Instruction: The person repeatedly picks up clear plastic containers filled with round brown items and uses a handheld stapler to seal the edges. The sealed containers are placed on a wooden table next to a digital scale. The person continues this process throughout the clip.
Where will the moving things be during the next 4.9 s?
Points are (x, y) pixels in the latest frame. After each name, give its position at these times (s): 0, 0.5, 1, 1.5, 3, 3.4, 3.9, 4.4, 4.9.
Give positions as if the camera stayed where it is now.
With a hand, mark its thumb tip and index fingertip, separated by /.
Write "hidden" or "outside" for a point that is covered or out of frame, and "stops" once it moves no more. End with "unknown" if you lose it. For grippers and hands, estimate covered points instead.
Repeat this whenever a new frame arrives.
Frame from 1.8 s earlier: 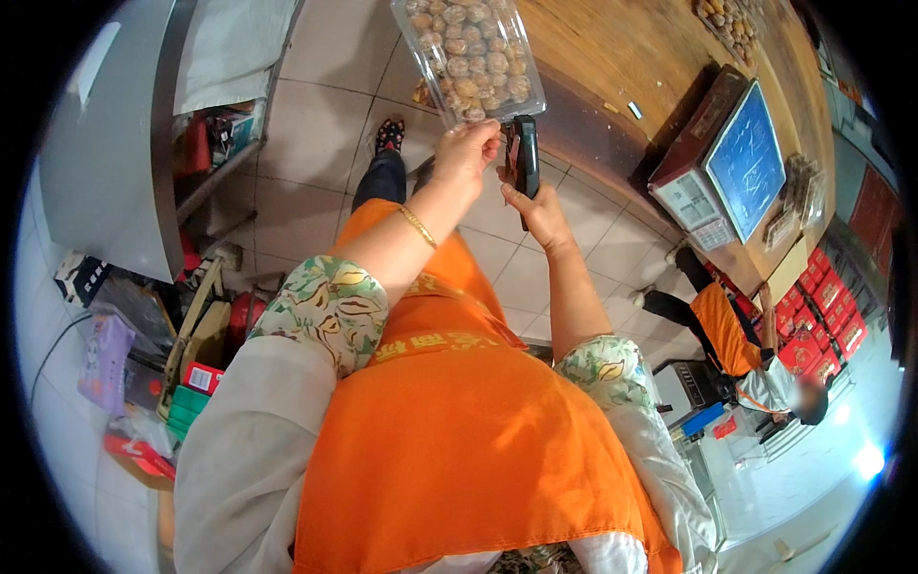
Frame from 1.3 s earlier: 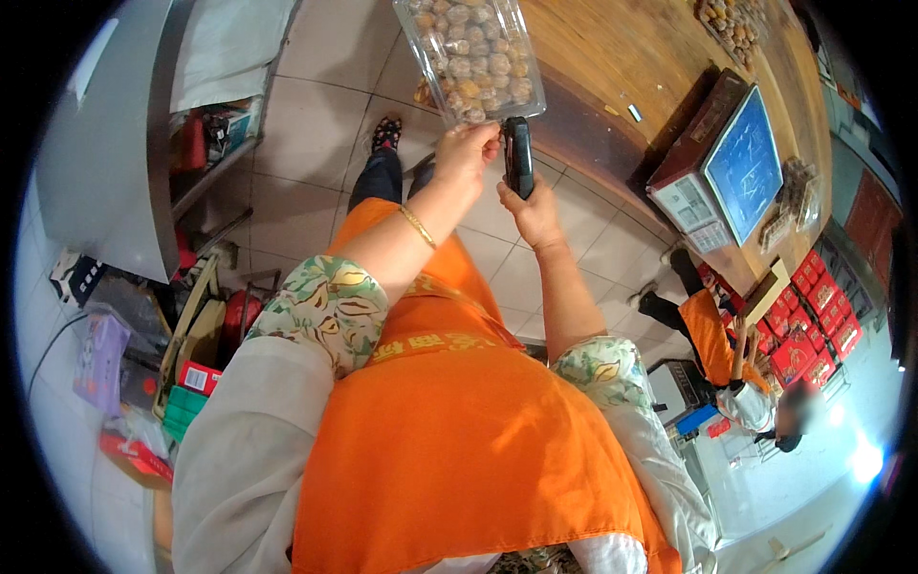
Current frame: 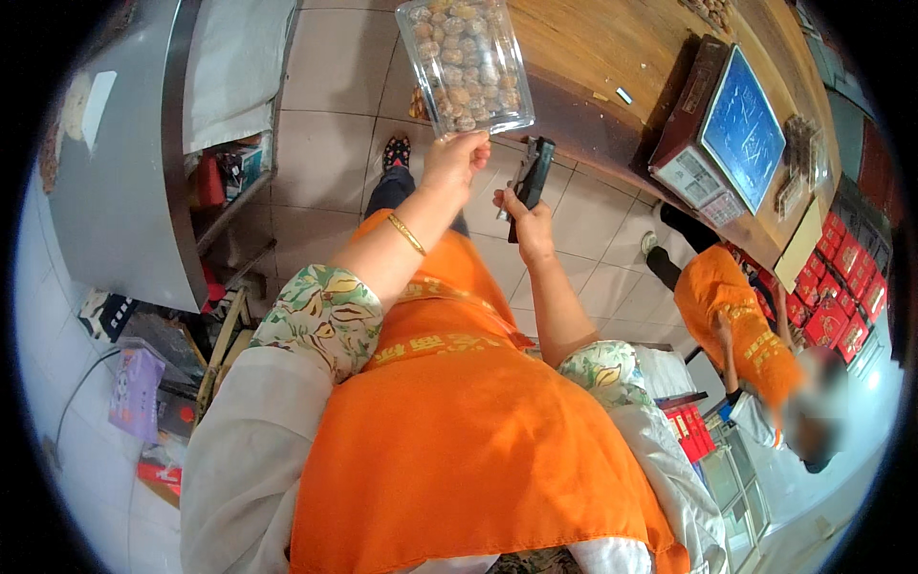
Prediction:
clear plastic container of round brown items: (465, 63) (466, 60) (495, 59) (493, 67) (481, 78) (489, 78) (491, 81) (501, 79) (504, 83)
black handheld stapler: (532, 179) (576, 176) (605, 95) (581, 64) (489, 186) (497, 190) (504, 188) (512, 189) (516, 190)
left hand: (484, 136)/(482, 138) (401, 101)/(397, 94) (400, 71)/(405, 70) (428, 37)/(429, 37) (463, 146)/(459, 152) (470, 148)/(467, 152) (476, 152)/(471, 155) (481, 155)/(478, 160) (483, 156)/(480, 157)
right hand: (505, 191)/(503, 192) (546, 185)/(545, 179) (584, 110)/(597, 108) (566, 90)/(582, 79) (466, 205)/(467, 202) (472, 205)/(473, 207) (479, 205)/(482, 201) (486, 209)/(493, 197) (487, 205)/(494, 202)

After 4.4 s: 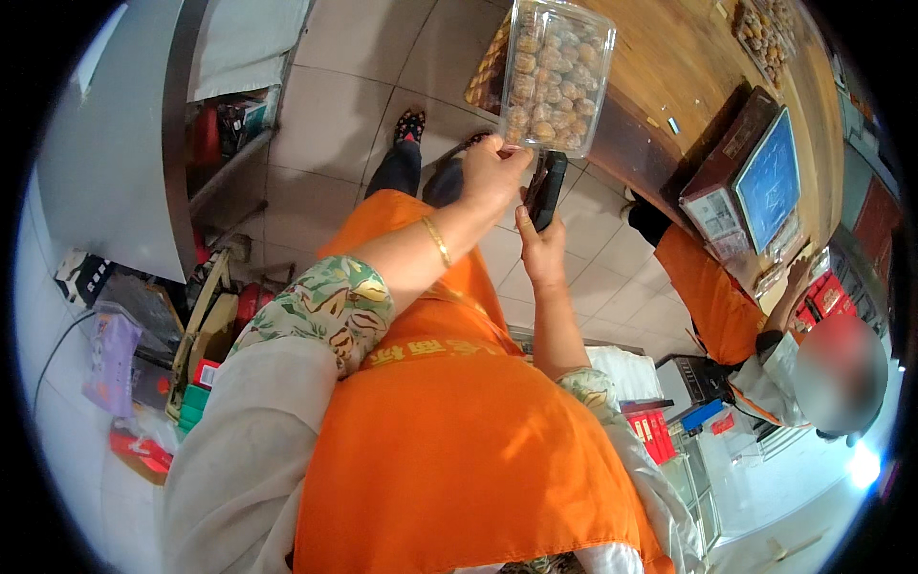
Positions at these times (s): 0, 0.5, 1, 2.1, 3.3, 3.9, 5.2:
clear plastic container of round brown items: (556, 77) (558, 82) (558, 84) (557, 69) (553, 55) (552, 87) (802, 219)
black handheld stapler: (546, 191) (550, 193) (544, 191) (541, 176) (645, 80) (637, 92) (637, 92)
left hand: (527, 153)/(521, 156) (528, 154)/(523, 154) (531, 154)/(525, 159) (535, 143)/(527, 146) (525, 53)/(512, 49) (514, 66)/(502, 42) (816, 244)/(828, 216)
right hand: (520, 208)/(526, 196) (522, 205)/(526, 201) (515, 209)/(523, 203) (512, 192)/(515, 203) (600, 86)/(615, 75) (558, 106)/(588, 82) (793, 234)/(792, 223)

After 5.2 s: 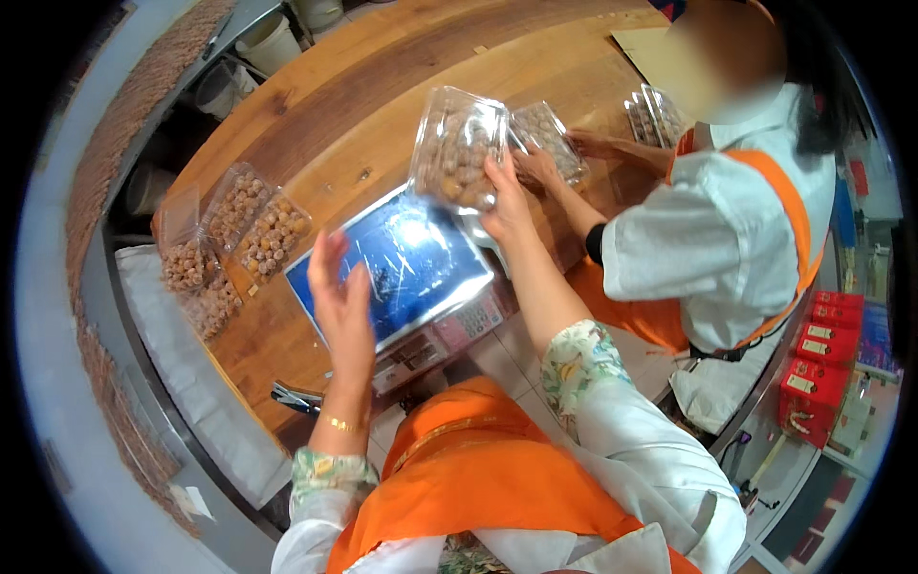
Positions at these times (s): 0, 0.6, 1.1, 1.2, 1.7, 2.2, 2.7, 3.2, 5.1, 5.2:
clear plastic container of round brown items: (459, 148) (517, 108) (463, 132) (463, 132) (463, 132) (463, 132) hidden hidden hidden hidden
black handheld stapler: (298, 397) (298, 397) (298, 397) (298, 397) (298, 397) (305, 391) (334, 418) (344, 454) (334, 462) (336, 461)
clear plastic container of round brown items: (209, 304) (209, 304) (215, 308) (223, 301) (245, 362) (247, 392) (279, 421) (289, 420) (303, 420) (302, 421)
left hand: (360, 266)/(326, 234) (254, 371)/(249, 368) (202, 317)/(204, 325) (215, 309)/(216, 313) (240, 379)/(233, 382) (252, 406)/(249, 399) (280, 433)/(278, 425) (290, 437)/(300, 438) (318, 444)/(320, 444) (317, 444)/(319, 446)
right hand: (489, 161)/(497, 139) (531, 118)/(536, 119) (250, 278)/(263, 260) (248, 280)/(257, 260) (275, 346)/(279, 327) (332, 408)/(320, 380) (340, 428)/(350, 415) (345, 468)/(351, 456) (342, 477)/(340, 454) (344, 476)/(341, 454)

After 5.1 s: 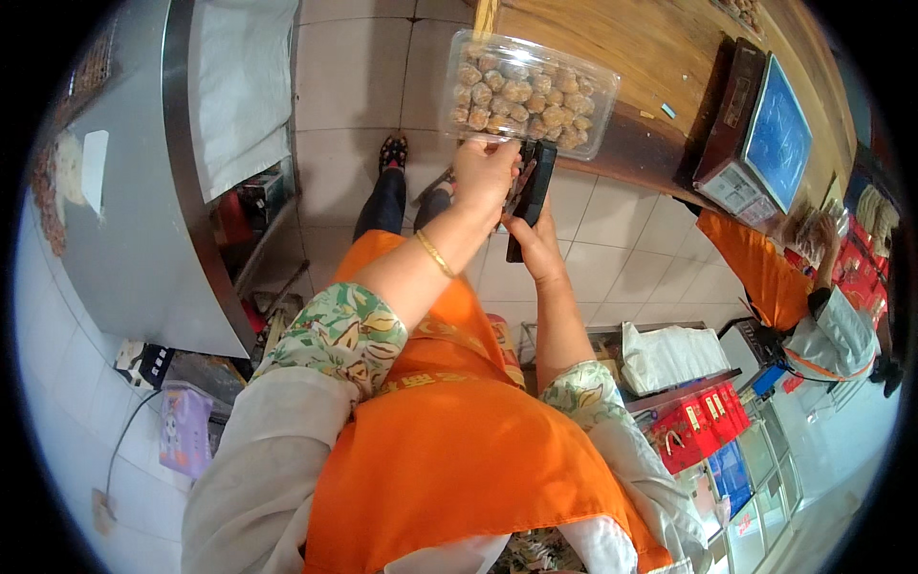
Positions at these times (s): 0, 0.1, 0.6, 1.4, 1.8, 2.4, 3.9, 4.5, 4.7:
black handheld stapler: (532, 189) (529, 188) (527, 185) (522, 204) (533, 214) (530, 207) (542, 205) (541, 215) (543, 216)
clear plastic container of round brown items: (529, 96) (529, 96) (529, 96) (521, 99) (497, 88) stops
left hand: (517, 144)/(515, 146) (518, 143)/(516, 148) (518, 143)/(518, 149) (509, 143)/(505, 146) (491, 150)/(479, 141) (520, 167)/(519, 173) stops
right hand: (509, 216)/(522, 180) (505, 216)/(520, 181) (497, 205)/(503, 210) (499, 235)/(498, 224) (514, 243)/(514, 228) (514, 237)/(518, 218) (524, 235)/(519, 212) (530, 249)/(517, 221) (533, 249)/(520, 222)

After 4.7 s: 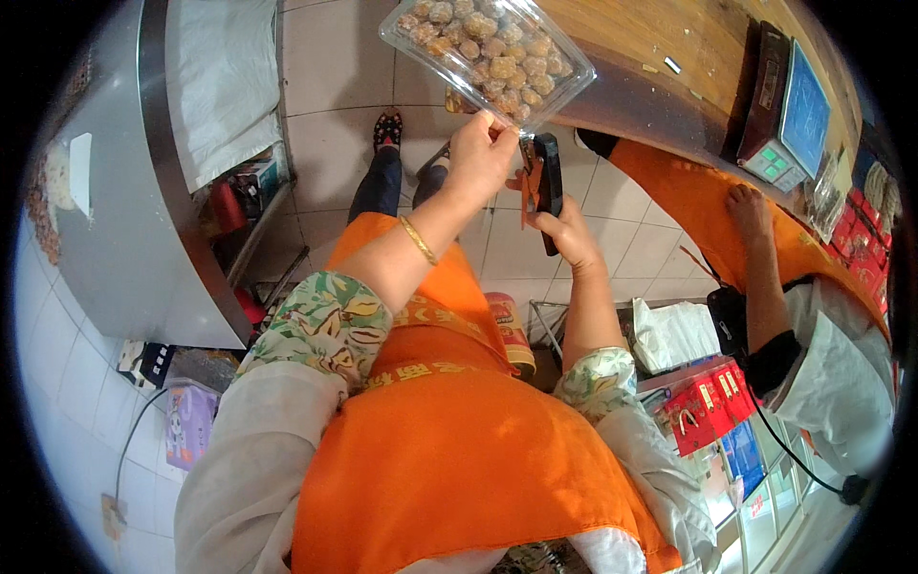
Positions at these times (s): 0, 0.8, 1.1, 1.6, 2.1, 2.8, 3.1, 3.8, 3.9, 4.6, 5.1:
black handheld stapler: (545, 181) (534, 169) (532, 169) (515, 164) (532, 197) (526, 160) (528, 161) (529, 158) (529, 161) (529, 158) (540, 167)
left hand: (516, 129)/(509, 134) (508, 134)/(499, 139) (507, 134)/(497, 136) (495, 127)/(487, 130) (473, 123)/(468, 126) (499, 124)/(500, 123) (501, 125)/(502, 125) (504, 123)/(502, 124) (503, 123)/(503, 124) (504, 120)/(503, 121) (508, 123)/(507, 128)
right hand: (536, 217)/(520, 190) (522, 203)/(526, 190) (515, 196)/(523, 198) (498, 194)/(507, 182) (509, 221)/(513, 218) (510, 191)/(519, 179) (509, 192)/(516, 180) (508, 183)/(518, 178) (509, 186)/(517, 181) (511, 186)/(517, 179) (517, 195)/(515, 179)

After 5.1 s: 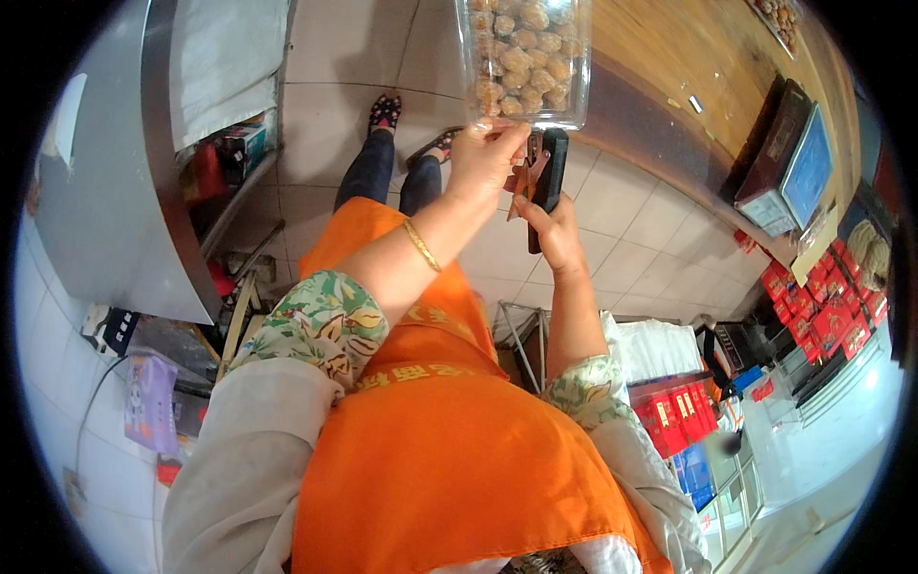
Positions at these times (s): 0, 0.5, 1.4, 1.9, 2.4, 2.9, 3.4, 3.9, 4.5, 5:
black handheld stapler: (546, 177) (548, 171) (538, 156) (543, 203) (607, 196) (562, 160) (574, 145) (576, 145) (569, 136) (569, 126)
clear plastic container of round brown items: (525, 55) (526, 53) (525, 54) (511, 36) (536, 25) (558, 14) (563, 25) (572, 30) (575, 30) (570, 13)
left hand: (525, 128)/(524, 133) (527, 128)/(525, 130) (527, 125)/(525, 128) (500, 118)/(495, 116) outside (527, 105)/(522, 104) (551, 102)/(547, 104) (559, 107)/(553, 110) (559, 103)/(554, 108) (547, 85)/(543, 88)
right hand: (520, 201)/(519, 184) (524, 193)/(524, 179) (513, 175)/(522, 179) (516, 213)/(517, 212) (582, 198)/(582, 185) (541, 179)/(543, 176) (553, 166)/(559, 170) (554, 165)/(562, 166) (547, 156)/(554, 163) (553, 152)/(568, 163)

